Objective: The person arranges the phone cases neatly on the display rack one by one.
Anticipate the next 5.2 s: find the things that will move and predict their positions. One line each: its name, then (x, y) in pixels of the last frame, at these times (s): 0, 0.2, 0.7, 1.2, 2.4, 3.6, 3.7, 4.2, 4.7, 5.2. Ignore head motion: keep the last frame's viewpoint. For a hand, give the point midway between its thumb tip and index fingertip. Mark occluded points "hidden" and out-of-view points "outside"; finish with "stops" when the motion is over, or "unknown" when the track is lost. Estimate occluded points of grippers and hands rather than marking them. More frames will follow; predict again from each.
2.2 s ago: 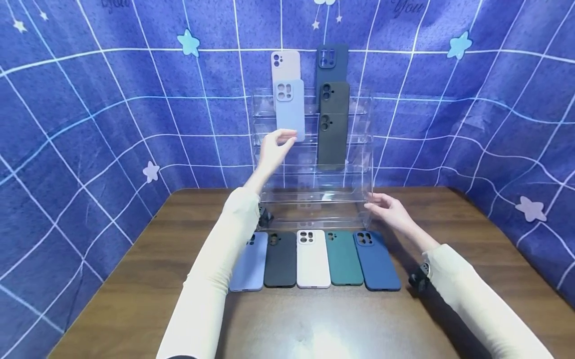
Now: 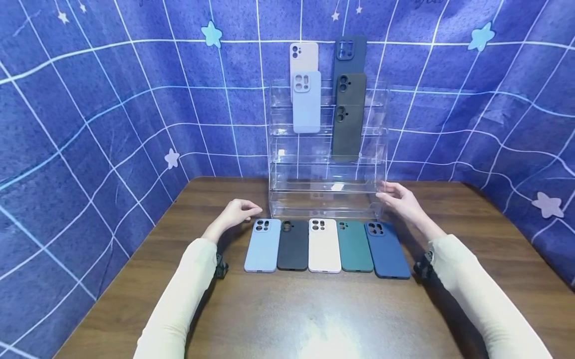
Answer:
light blue phone case: (263, 245) (263, 245) (263, 247) (262, 248) (261, 225) (282, 161) (284, 157) (288, 141) (296, 123) (300, 127)
left hand: (254, 210) (255, 215) (253, 222) (252, 223) (248, 196) (263, 129) (265, 125) (271, 109) (272, 97) (280, 102)

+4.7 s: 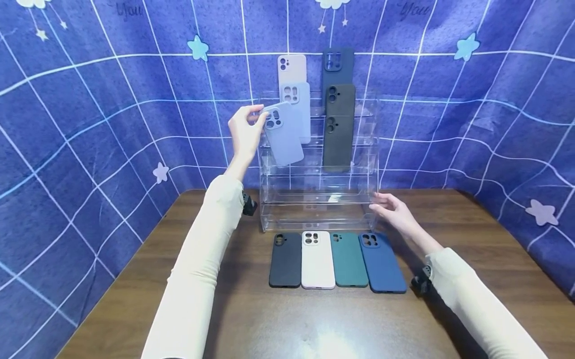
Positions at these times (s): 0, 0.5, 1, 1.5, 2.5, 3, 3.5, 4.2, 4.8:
light blue phone case: (284, 135) (288, 138) (291, 145) stops
left hand: (259, 108) (268, 113) (274, 118) (273, 127) (271, 163) (272, 195) (271, 213) (273, 233) (271, 244)

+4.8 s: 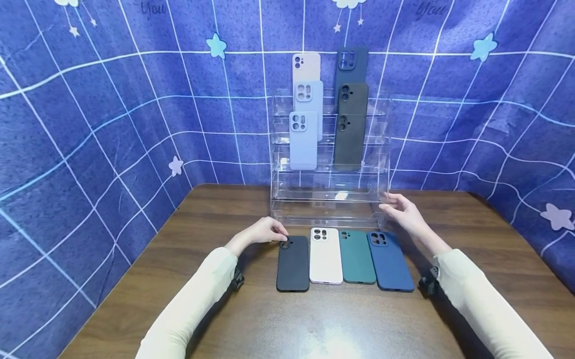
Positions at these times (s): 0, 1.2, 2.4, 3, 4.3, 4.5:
black phone case: (293, 263) (292, 254) (306, 205) (322, 178) (345, 165) (347, 168)
left hand: (281, 238) (281, 223) (290, 174) (305, 147) (331, 139) (333, 142)

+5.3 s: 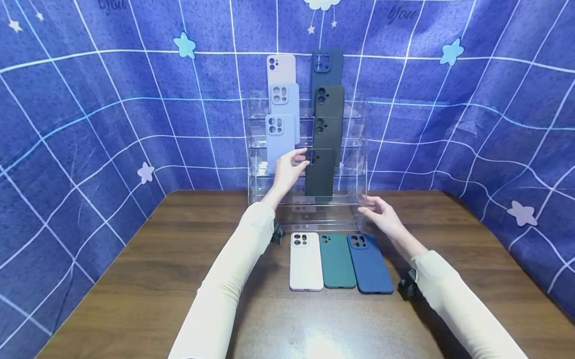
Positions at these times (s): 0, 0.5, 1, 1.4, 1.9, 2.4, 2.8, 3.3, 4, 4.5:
pale pink phone case: (306, 260) (306, 260) (306, 260) (306, 260) (306, 260) (306, 260) (306, 260) (299, 266) (288, 270) (289, 275)
left hand: (303, 155) (308, 155) (303, 161) (296, 177) (291, 201) (290, 221) (293, 236) (285, 241) (275, 238) (271, 249)

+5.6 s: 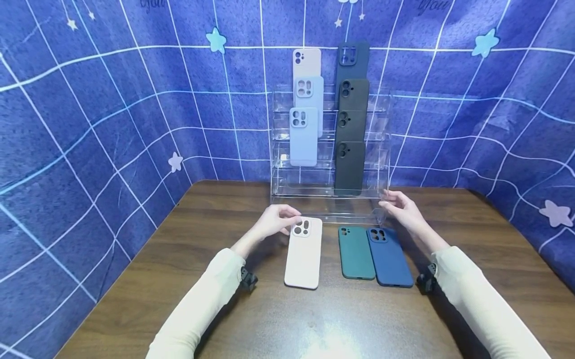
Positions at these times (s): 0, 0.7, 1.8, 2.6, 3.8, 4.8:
pale pink phone case: (304, 252) (302, 231) (301, 161) stops
left hand: (295, 218) (289, 199) (277, 134) (284, 136) (263, 175) (269, 189)
right hand: (376, 198) (376, 198) (376, 198) (376, 198) (378, 199) (380, 236)

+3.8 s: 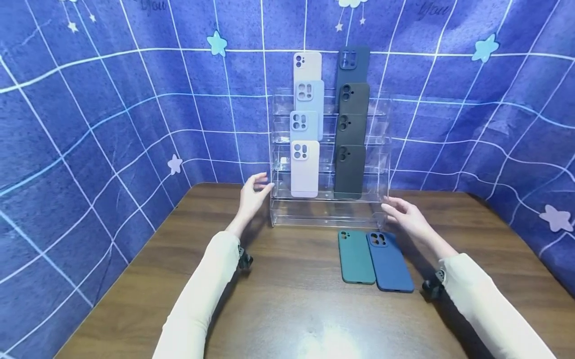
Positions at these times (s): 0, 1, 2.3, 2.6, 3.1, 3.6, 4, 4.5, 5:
dark blue phone case: (390, 261) (390, 261) (393, 252) (392, 246) (375, 215) (351, 197) (333, 190) (312, 190) (307, 195)
left hand: (263, 178) (269, 192) stops
right hand: (378, 202) (380, 239) (397, 220) (396, 212) (384, 185) (361, 169) (340, 164) (319, 167) (311, 172)

